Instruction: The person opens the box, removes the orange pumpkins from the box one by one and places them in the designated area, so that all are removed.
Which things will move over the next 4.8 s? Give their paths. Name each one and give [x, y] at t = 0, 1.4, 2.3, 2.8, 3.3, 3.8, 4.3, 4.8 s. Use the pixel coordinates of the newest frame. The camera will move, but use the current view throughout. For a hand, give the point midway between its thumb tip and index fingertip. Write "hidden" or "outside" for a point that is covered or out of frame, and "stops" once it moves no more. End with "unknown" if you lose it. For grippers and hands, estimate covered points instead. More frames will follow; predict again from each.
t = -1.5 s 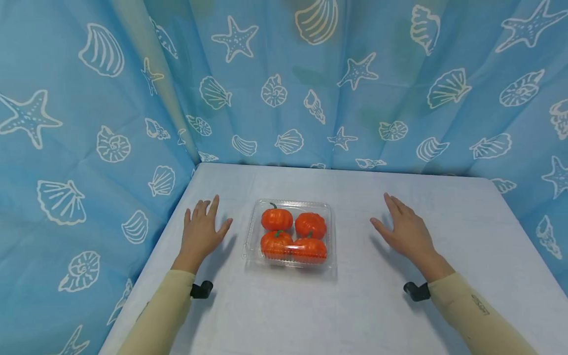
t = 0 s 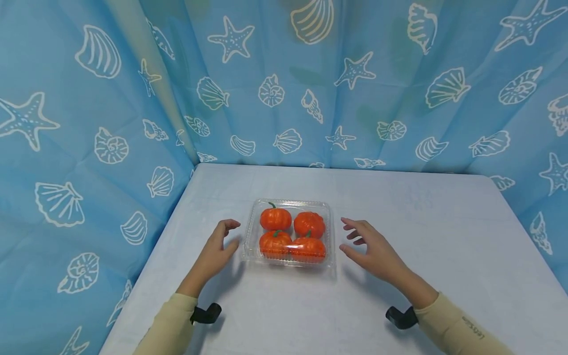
left hand: [245, 229] [261, 239] [260, 236] stops
right hand: [342, 231] [327, 241] stops

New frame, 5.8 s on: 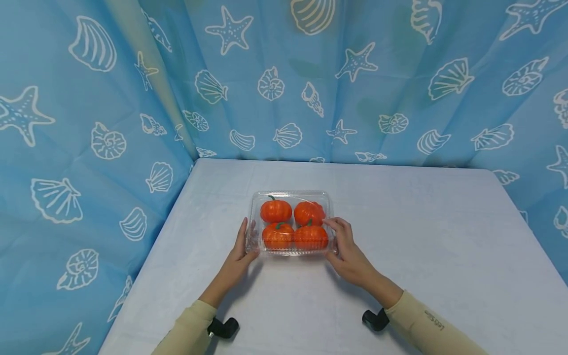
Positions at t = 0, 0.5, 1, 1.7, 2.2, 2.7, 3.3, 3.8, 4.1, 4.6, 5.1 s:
right hand: [328, 234] [328, 233] [330, 233] [330, 234] [330, 234] [331, 232] [332, 233] [334, 230] [334, 227] [336, 219] [337, 205]

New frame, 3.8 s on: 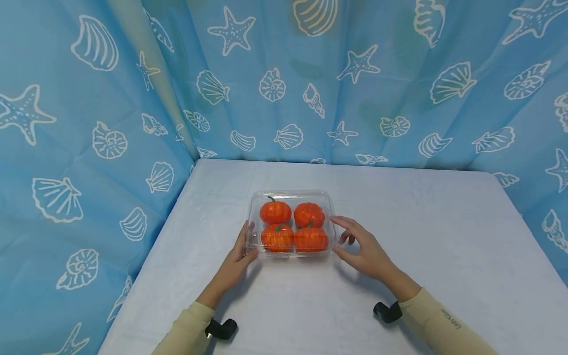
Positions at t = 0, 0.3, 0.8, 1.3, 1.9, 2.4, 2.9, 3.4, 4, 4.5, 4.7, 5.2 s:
right hand: [335, 232] [335, 229] [337, 221] [338, 207] [337, 190] [339, 180] [339, 172] [339, 165] [338, 168] [334, 179] [334, 184] [333, 190]

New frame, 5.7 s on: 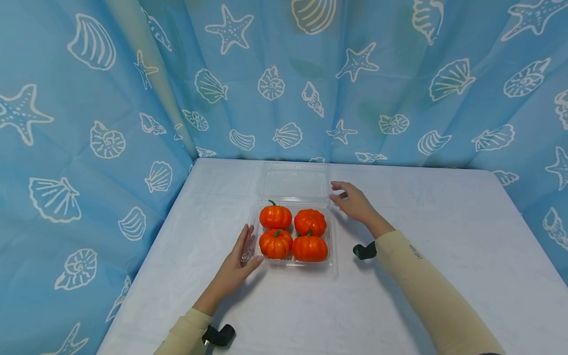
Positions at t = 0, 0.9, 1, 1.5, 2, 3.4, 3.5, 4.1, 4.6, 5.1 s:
small orange pumpkin: [310, 248] [310, 248] [310, 248] [310, 248] [310, 248] [311, 241] [312, 239] [313, 224] [313, 217] [314, 215]
right hand: [333, 190] [331, 201] [330, 206] [324, 227] [316, 240] [318, 237] [319, 236] [323, 219] stops

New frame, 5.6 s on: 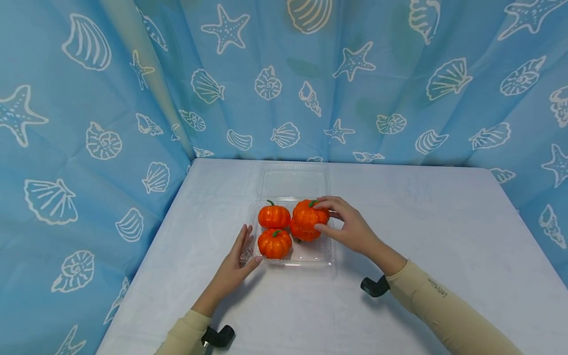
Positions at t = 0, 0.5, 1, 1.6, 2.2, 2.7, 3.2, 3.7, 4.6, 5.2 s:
small orange pumpkin: [311, 215] [311, 214] [316, 213] [331, 212] [352, 207] [357, 209] stops
right hand: [318, 216] [318, 216] [323, 215] [337, 215] [356, 210] [361, 212] [362, 212] [363, 212] [362, 209] [348, 209]

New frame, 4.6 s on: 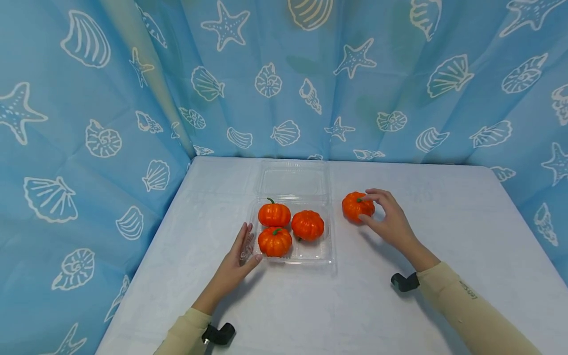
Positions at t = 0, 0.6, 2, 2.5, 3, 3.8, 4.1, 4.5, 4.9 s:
right hand: [362, 207] [348, 207] [305, 227] [304, 232] [304, 232] [307, 232] [309, 230] [313, 227] [322, 221]

